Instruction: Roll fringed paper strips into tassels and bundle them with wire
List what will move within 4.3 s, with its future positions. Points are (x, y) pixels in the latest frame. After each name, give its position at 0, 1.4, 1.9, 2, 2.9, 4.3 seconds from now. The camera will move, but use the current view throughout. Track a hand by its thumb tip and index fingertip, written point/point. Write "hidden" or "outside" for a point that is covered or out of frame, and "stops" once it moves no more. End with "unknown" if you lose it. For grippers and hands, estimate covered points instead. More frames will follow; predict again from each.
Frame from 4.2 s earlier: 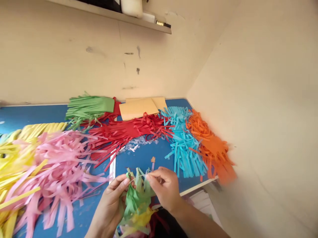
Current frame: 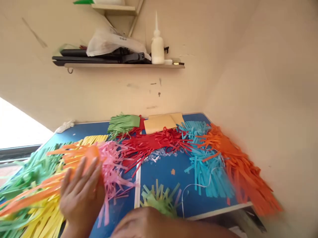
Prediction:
orange fringed paper sheet: (82, 162) (165, 172) (167, 171) (165, 170) (159, 174) (160, 170)
left hand: (106, 177)/(109, 165) (152, 188)/(161, 178) (164, 178)/(170, 171) (157, 178)/(164, 172) (153, 171)/(151, 174) (152, 173)/(154, 172)
right hand: outside/(112, 237) (175, 152)/(172, 151) (171, 176)/(165, 168) (170, 174)/(164, 170) (165, 169)/(167, 172) (171, 171)/(168, 170)

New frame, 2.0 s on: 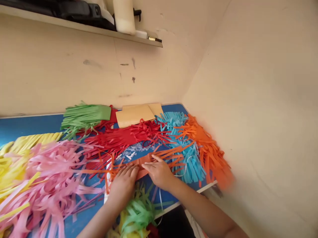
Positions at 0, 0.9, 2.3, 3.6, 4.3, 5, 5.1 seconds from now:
orange fringed paper sheet: (141, 167) (135, 172) (135, 167) (135, 165) (135, 166) stops
left hand: (132, 177)/(140, 168) (127, 171)/(125, 174) (125, 173)/(128, 171) (126, 166)/(125, 168) (130, 169)/(131, 170) (128, 168)/(124, 172) (126, 169)/(128, 170)
right hand: (146, 171)/(139, 168) (142, 166)/(143, 168) (148, 166)/(145, 165) (143, 161)/(145, 159) (140, 166)/(141, 166) (147, 162)/(150, 162) (146, 162)/(147, 162)

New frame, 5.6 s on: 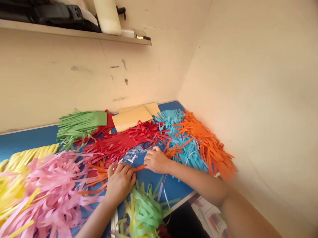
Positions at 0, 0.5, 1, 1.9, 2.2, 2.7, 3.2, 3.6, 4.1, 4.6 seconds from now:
orange fringed paper sheet: (140, 168) (138, 168) (139, 170) (139, 167) (137, 169) (140, 204) (143, 209) (138, 204) (128, 232) (109, 220)
left hand: (135, 170)/(136, 170) (134, 169)/(136, 170) (129, 176)/(128, 178) (138, 169)/(138, 171) (133, 172)/(135, 172) (121, 195)/(125, 195) (126, 196)/(130, 194) (134, 198)/(135, 196) (116, 217)/(120, 214) (109, 191)/(111, 188)
right hand: (144, 167)/(146, 165) (141, 168)/(142, 166) (149, 164)/(151, 164) (142, 165)/(145, 165) (141, 169)/(143, 168) (125, 199)/(129, 190) (128, 197)/(132, 188) (133, 195)/(139, 186) (120, 213)/(128, 206) (130, 170)/(129, 171)

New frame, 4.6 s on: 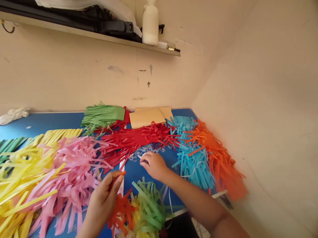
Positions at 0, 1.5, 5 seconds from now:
orange fringed paper sheet: (121, 204) (139, 203) (149, 202)
thin white string: (189, 175) (189, 175) (178, 171)
left hand: (125, 177)/(124, 176) (150, 182)/(148, 182) (152, 184)/(148, 181)
right hand: (140, 165)/(138, 166) (149, 180)/(149, 178) (177, 168)/(174, 175)

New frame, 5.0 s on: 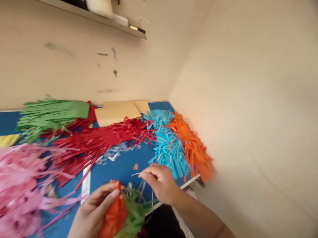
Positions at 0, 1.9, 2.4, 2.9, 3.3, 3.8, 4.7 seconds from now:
orange fringed paper sheet: (114, 213) (114, 221) stops
light blue fringed paper sheet: (168, 145) (165, 144) (167, 134) (141, 129) (121, 149) (49, 189) (120, 173)
thin white string: (152, 169) (189, 158) stops
right hand: (146, 168)/(144, 175) (159, 136)/(159, 138) (168, 121)/(169, 123) (136, 130)/(135, 133) (104, 186)/(98, 187) (50, 207)/(51, 202) (136, 174)/(133, 176)

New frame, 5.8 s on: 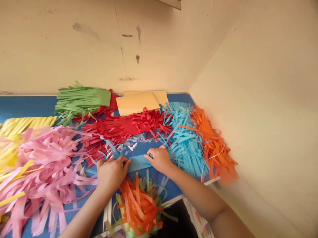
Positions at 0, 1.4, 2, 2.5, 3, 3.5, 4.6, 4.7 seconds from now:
light blue fringed paper sheet: (138, 163) (137, 158) (138, 158) (139, 156) (140, 158) stops
left hand: (129, 159)/(125, 162) (128, 162)/(126, 165) (130, 157)/(126, 162) (135, 162)/(135, 160) (128, 165)/(128, 164) (130, 159)/(127, 162) (129, 165)/(132, 163) (130, 164)/(131, 164)
right hand: (146, 155)/(149, 156) (146, 155)/(149, 156) (146, 153)/(150, 154) (145, 155)/(146, 157) (150, 156)/(152, 156) (152, 153)/(154, 152) (151, 157)/(152, 157) (151, 157)/(152, 157)

